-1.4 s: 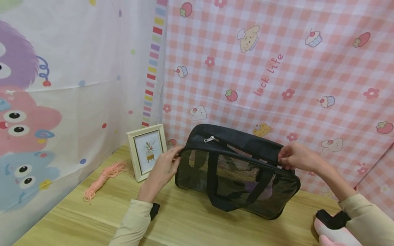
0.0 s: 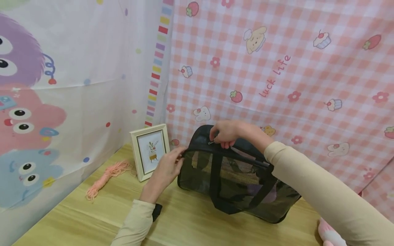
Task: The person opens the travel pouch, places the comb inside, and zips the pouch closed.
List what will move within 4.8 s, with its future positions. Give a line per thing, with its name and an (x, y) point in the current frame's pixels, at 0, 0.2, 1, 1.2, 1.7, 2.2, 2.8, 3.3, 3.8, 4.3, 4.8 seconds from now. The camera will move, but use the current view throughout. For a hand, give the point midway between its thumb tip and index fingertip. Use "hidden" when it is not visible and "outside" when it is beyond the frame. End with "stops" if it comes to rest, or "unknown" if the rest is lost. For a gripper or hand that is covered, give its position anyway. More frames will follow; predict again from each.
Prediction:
right hand: (211, 140) (212, 140) (215, 137) (218, 136) (222, 136) (232, 138) (235, 140) (241, 140) (247, 142) (253, 142) (263, 145)

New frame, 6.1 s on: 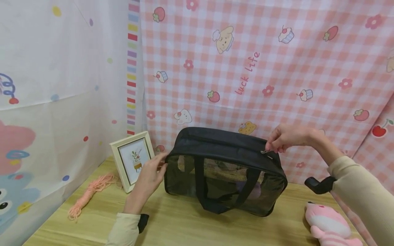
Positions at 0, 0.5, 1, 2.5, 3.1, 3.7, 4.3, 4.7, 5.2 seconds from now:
right hand: (264, 148) (264, 150) (266, 151) (273, 158) (276, 160) (280, 162) (280, 165) (282, 167) (284, 169)

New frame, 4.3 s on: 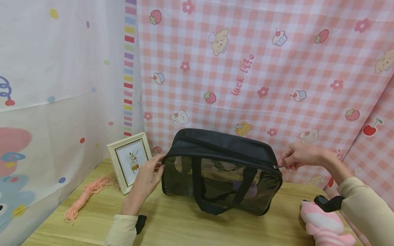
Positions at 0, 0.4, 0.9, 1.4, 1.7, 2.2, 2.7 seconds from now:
right hand: (275, 164) (277, 166) (279, 168) (283, 173) (282, 175) (280, 179) (275, 180)

